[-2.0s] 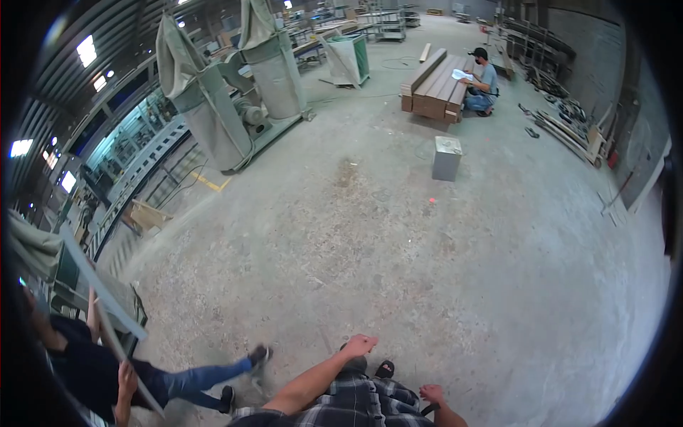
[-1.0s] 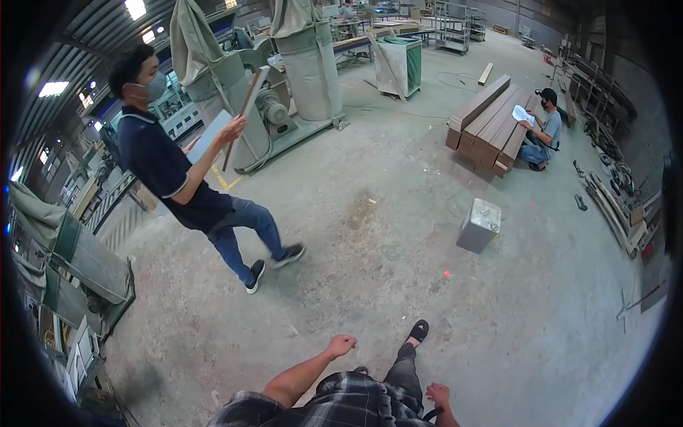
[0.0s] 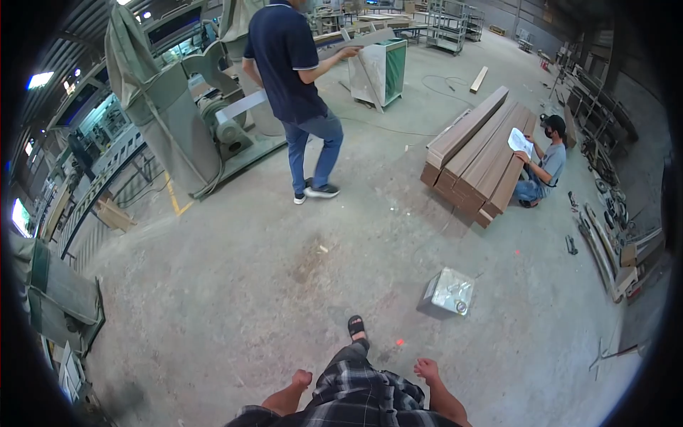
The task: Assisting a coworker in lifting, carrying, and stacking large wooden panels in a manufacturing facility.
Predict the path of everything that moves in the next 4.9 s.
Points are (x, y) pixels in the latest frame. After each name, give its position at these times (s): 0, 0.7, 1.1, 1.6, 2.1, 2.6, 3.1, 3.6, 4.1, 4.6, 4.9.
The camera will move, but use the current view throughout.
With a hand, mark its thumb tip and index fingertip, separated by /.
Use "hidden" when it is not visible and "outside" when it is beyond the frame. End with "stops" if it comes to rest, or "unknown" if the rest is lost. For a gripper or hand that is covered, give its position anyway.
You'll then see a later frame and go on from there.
left hand: (313, 374)/(308, 372) (331, 276)/(327, 275) (344, 228)/(343, 234) (336, 157)/(337, 162) (350, 120)/(349, 125) (373, 106)/(372, 110) (392, 88)/(393, 89) (403, 80)/(403, 82) (413, 66)/(413, 67) (424, 41)/(420, 44) (419, 38)/(418, 43)
right hand: (417, 364)/(417, 362) (422, 276)/(423, 278) (423, 198)/(422, 200) (418, 152)/(416, 156) (415, 141)/(413, 141) (421, 99)/(420, 101) (437, 99)/(437, 101) (442, 93)/(441, 93) (440, 72)/(440, 72) (427, 40)/(424, 43) (422, 35)/(419, 38)

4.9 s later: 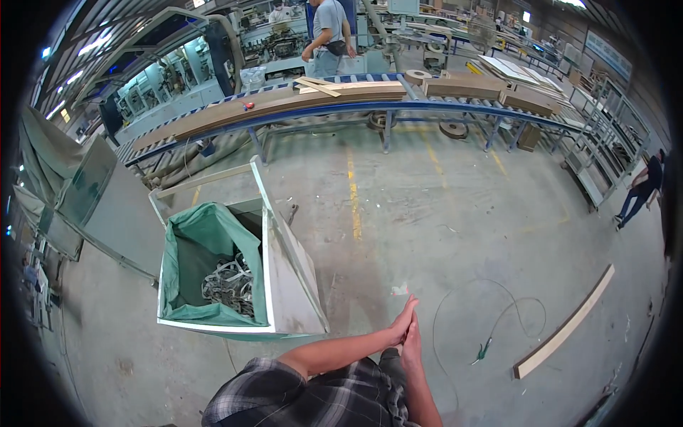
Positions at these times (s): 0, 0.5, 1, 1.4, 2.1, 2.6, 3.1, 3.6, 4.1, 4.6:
left hand: (416, 301)/(413, 302) (427, 251)/(419, 250) (427, 192)/(433, 203) (411, 170)/(425, 177) (334, 205)/(333, 211) (338, 182)/(340, 187) (309, 135)/(312, 139) (304, 130)/(306, 132) (300, 109)/(300, 114) (295, 113)/(295, 117)
right hand: (418, 321)/(413, 309) (434, 264)/(425, 260) (434, 194)/(434, 193) (420, 170)/(421, 165) (422, 187)/(424, 188) (391, 150)/(391, 151) (371, 127)/(371, 128) (359, 124)/(362, 125) (349, 106)/(349, 108) (350, 115)/(350, 116)

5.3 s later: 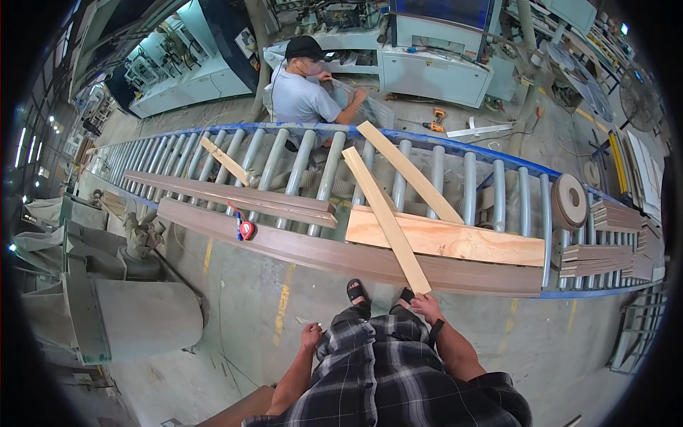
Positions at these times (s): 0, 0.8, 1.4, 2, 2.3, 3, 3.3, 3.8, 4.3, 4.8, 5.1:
left hand: (317, 324)/(318, 322) (319, 321)/(319, 317) (322, 318)/(323, 315) (327, 316)/(328, 318) stops
right hand: (416, 295)/(416, 297) (427, 305)/(428, 308) (421, 299)/(437, 285) stops

